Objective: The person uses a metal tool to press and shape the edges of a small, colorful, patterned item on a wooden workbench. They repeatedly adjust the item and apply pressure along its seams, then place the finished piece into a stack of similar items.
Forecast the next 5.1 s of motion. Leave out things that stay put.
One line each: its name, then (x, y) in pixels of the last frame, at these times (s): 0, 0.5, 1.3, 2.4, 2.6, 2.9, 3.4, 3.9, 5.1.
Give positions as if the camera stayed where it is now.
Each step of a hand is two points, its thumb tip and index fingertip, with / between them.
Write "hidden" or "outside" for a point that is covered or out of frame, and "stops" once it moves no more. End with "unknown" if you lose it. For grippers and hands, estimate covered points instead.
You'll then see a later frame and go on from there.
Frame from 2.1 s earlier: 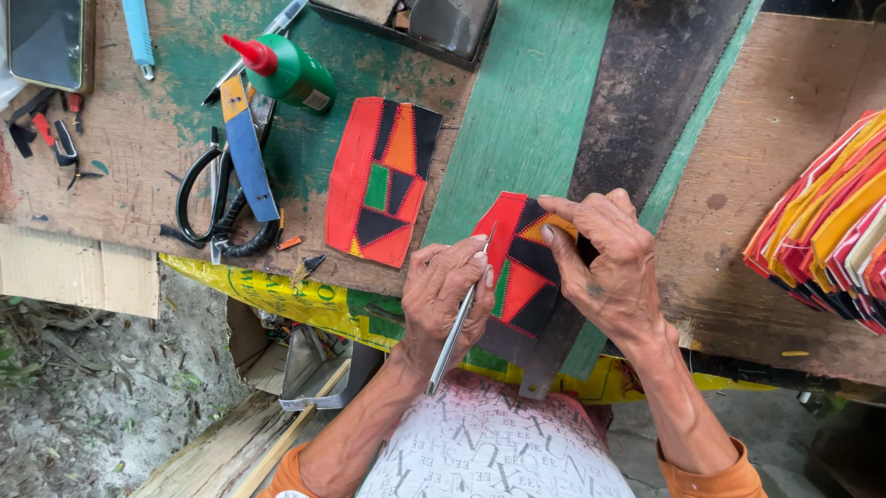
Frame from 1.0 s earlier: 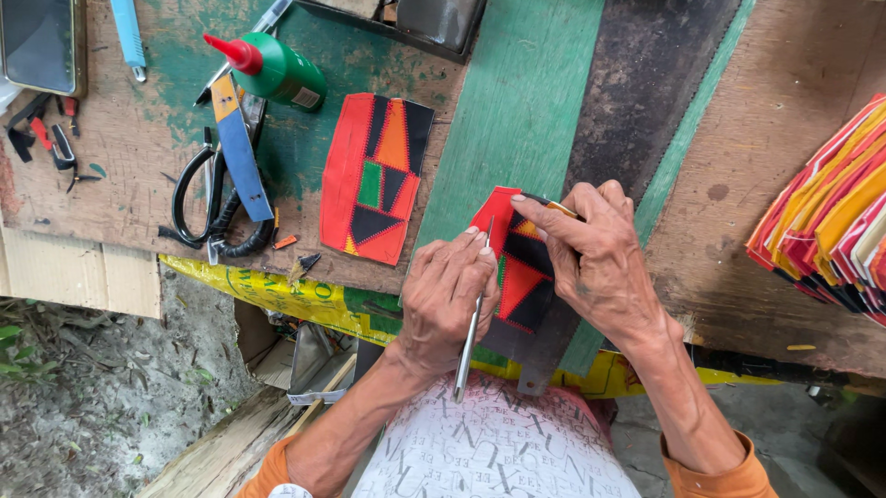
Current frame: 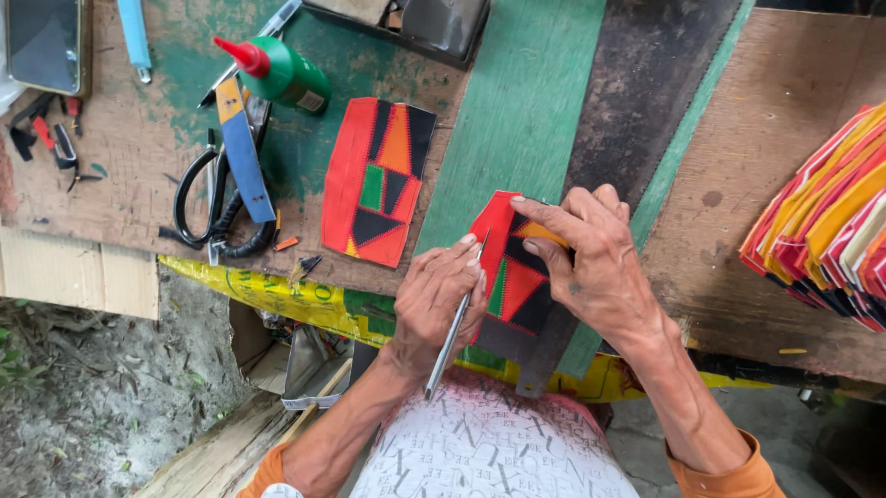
slim metal knife: (453, 332) (449, 326) (470, 328) (431, 360) (448, 318) (453, 324) stops
left hand: (478, 276)/(474, 263) (480, 270)/(472, 260) (487, 264)/(484, 256) (466, 289)/(462, 280) (482, 271)/(474, 258) (485, 272)/(476, 261) (490, 274)/(489, 258) (492, 270)/(492, 256) (486, 277)/(483, 260)

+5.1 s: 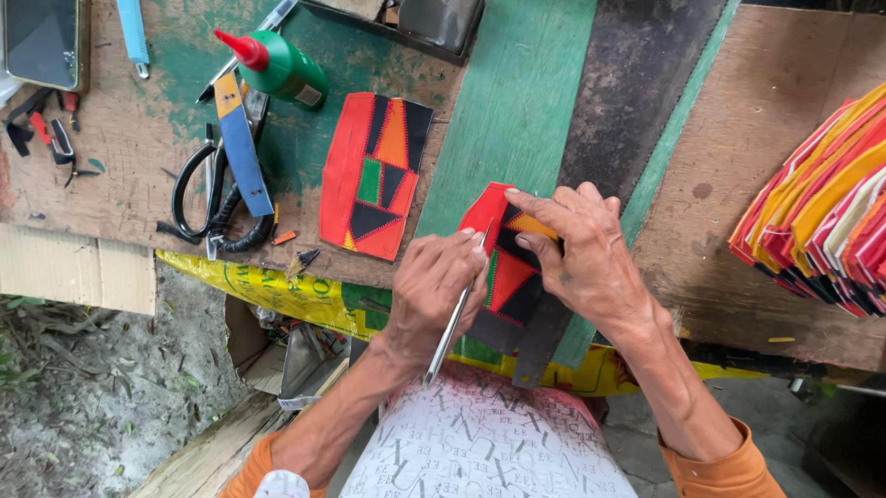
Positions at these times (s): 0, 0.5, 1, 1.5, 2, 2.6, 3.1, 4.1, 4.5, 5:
left hand: (480, 274)/(477, 256) (484, 265)/(476, 257) (485, 265)/(480, 255) (485, 265)/(482, 253) (491, 265)/(486, 250) (494, 249)/(491, 241) (485, 274)/(482, 265) (486, 264)/(478, 259) (486, 260)/(483, 256) (494, 261)/(492, 250)

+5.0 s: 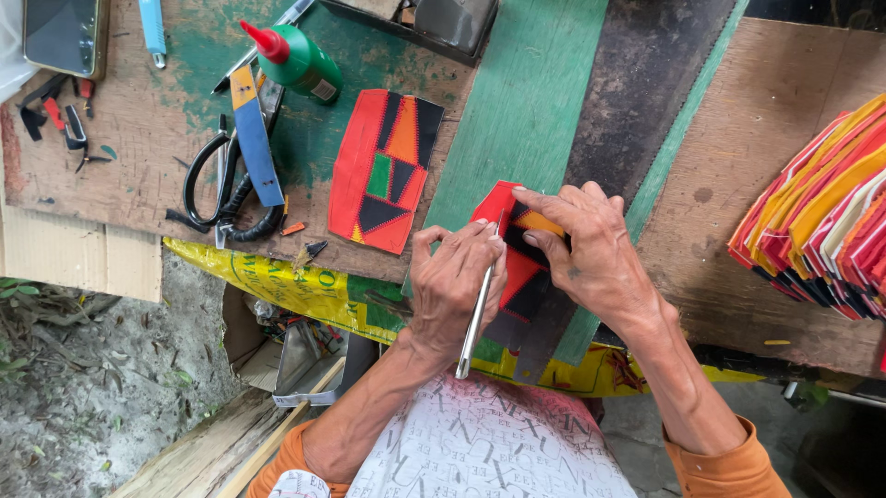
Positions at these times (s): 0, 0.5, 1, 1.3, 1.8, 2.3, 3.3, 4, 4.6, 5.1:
slim metal knife: (478, 310) (479, 305) (371, 328) (389, 272) (360, 265) (354, 276) (349, 277) (423, 282) (272, 233) (260, 274)
patchwork piece with yellow corner and green triangle: (515, 257) (512, 263) (498, 278) (466, 313) (447, 303) (430, 234) (355, 177) stops
patchwork piece with green square: hidden hidden hidden hidden hidden hidden hidden outside outside (501, 242)
handleless saw blade: (626, 127) (626, 127) (626, 127) (626, 127) (626, 127) (626, 127) (626, 127) (573, 110) (489, 128) (463, 150)
left hand: (500, 255)/(499, 242) (497, 257)/(496, 245) (378, 281)/(388, 256) (435, 292)/(432, 263) (415, 300)/(421, 276) (393, 291)/(403, 280) (377, 293)/(376, 310) (462, 305)/(463, 296) (334, 264)/(337, 272) (321, 286)/(332, 289)
right hand: (530, 239)/(516, 193) (530, 237)/(514, 194) (529, 242)/(535, 193) (507, 264)/(508, 217) (487, 279)/(501, 221) (467, 219)/(493, 168) outside outside outside (525, 297)/(554, 265)

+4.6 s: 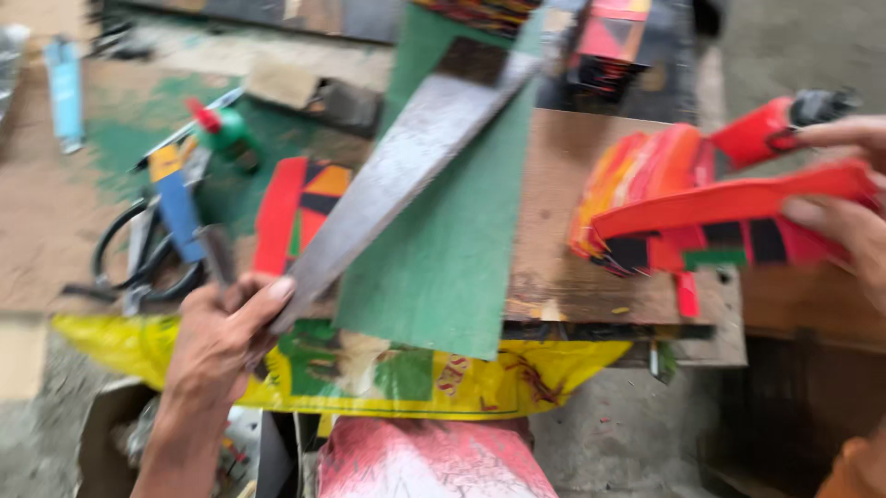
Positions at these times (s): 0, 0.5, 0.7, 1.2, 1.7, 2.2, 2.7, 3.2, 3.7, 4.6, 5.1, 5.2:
slim metal knife: (220, 266) (215, 290) (222, 281) (235, 284) (236, 279) (257, 294) (364, 353) stops
patchwork piece with green square: (741, 224) (419, 270) (406, 257) (405, 250) (400, 252) (402, 259) (389, 229) stops
handleless saw blade: (404, 169) (386, 178) (384, 171) (393, 165) (393, 164) (402, 176) (452, 178) (453, 169) stops
left hand: (279, 291)/(279, 303) (276, 295)/(282, 304) (278, 292)/(285, 301) (292, 293)/(300, 304) (293, 291)/(302, 300) (309, 311)/(315, 320) (391, 350)/(390, 366) (394, 343)/(394, 362) stops
right hand: (776, 192)/(782, 157) (445, 310)/(462, 284) (441, 318)/(454, 282) (405, 305)/(419, 256) (393, 254)/(404, 219) (407, 261)/(421, 260) (425, 236)/(435, 202) (429, 237)/(437, 199) (429, 234)/(436, 196) (422, 256)/(433, 203) stops

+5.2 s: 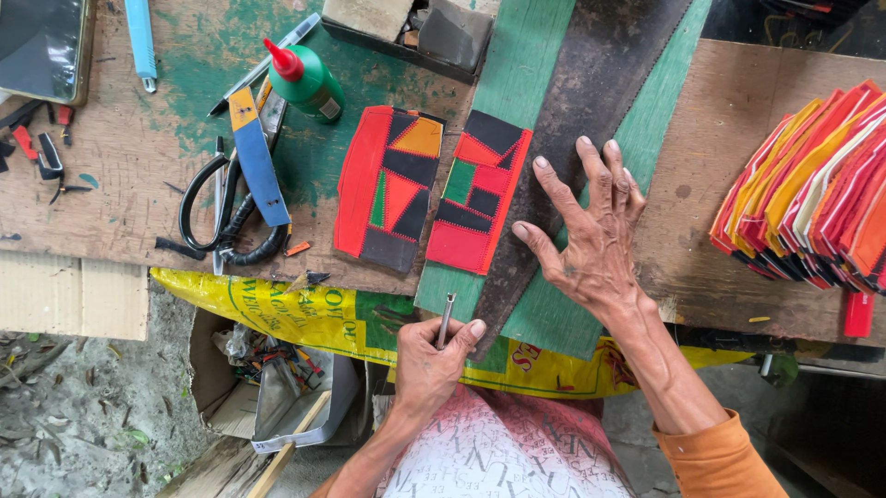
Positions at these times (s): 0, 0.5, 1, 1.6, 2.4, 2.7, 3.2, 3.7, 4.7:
slim metal knife: (444, 326) (445, 325) (444, 326) (366, 329) (417, 354) (465, 225) (481, 223) (491, 220) (484, 280)
handleless saw blade: (573, 127) (572, 131) (568, 129) (573, 130) (581, 121) (579, 123) (576, 124) (577, 129) (567, 148)
left hand: (480, 324)/(475, 344) (481, 325)/(474, 347) (477, 328)/(471, 350) (398, 314)/(409, 280) (461, 302)/(457, 283) (504, 187)/(499, 172) (515, 182)/(511, 167) (526, 176)/(519, 167) (511, 233)/(509, 218)
right hand: (518, 231)/(539, 166) (507, 270)/(539, 165) (506, 269)/(538, 167) (507, 263)/(535, 173) (515, 260)/(536, 169) stops

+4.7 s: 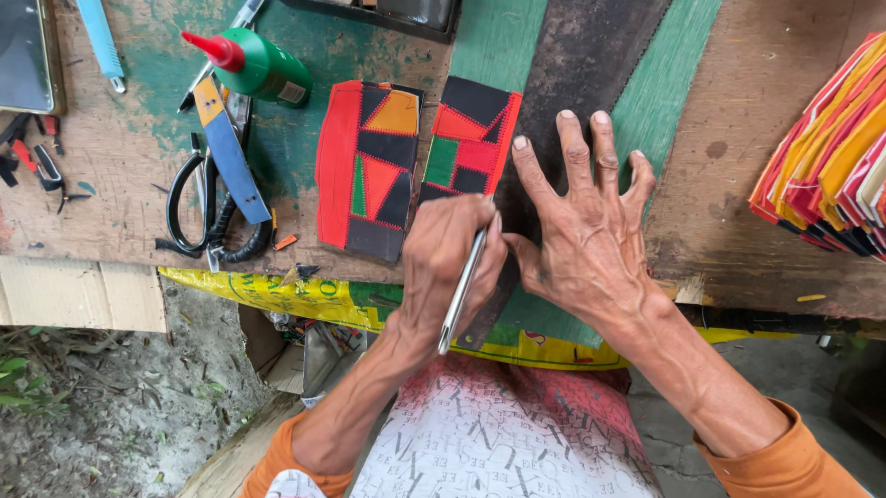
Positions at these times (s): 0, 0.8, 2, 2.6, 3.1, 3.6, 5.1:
slim metal knife: (464, 285) (421, 326) (470, 220) (465, 263) (450, 282) (451, 335) (464, 225)
handleless saw blade: (563, 111) (574, 91) (566, 93) (564, 101) (558, 115) (557, 120) (568, 88)
left hand: (494, 226)/(488, 213) (467, 252)/(463, 230) (506, 165)/(493, 164) (497, 204)/(488, 197) (489, 227)/(478, 223) (477, 273)/(472, 259) (498, 170)/(489, 153)

